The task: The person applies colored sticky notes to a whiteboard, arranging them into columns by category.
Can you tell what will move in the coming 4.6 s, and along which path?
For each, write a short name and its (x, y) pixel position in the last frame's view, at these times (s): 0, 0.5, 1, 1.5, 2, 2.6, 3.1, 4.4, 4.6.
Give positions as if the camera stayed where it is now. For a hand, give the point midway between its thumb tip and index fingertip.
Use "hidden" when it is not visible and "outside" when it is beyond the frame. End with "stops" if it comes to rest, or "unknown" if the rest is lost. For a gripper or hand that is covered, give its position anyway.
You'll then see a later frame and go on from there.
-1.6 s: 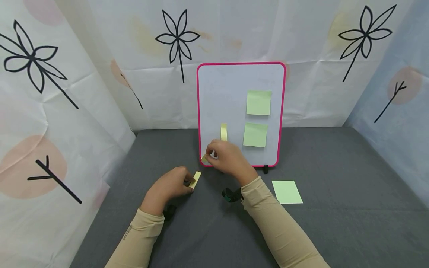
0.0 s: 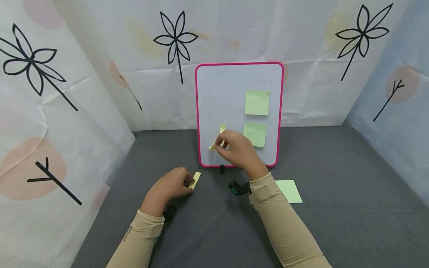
narrow yellow sticky note: (212, 147) (212, 145) (211, 145) (212, 140) (213, 133) (209, 126) (218, 109) (223, 108) (222, 108)
left hand: (191, 190) (191, 189) (191, 189) (190, 189) (190, 190) (190, 190) (188, 191) (193, 181) (198, 166)
right hand: (215, 148) (216, 147) (214, 147) (214, 142) (216, 137) (214, 131) (222, 115) (222, 118) (221, 119)

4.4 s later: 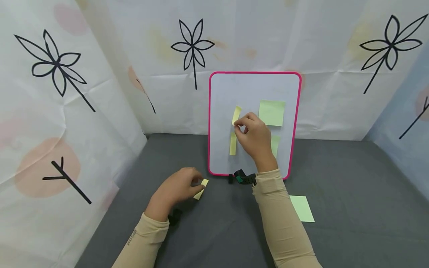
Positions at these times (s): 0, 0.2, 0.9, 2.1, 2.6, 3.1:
left hand: (201, 188) (208, 174) (222, 130) (229, 117) stops
right hand: (234, 126) (234, 127) (235, 129) (238, 122) (237, 117) (239, 118)

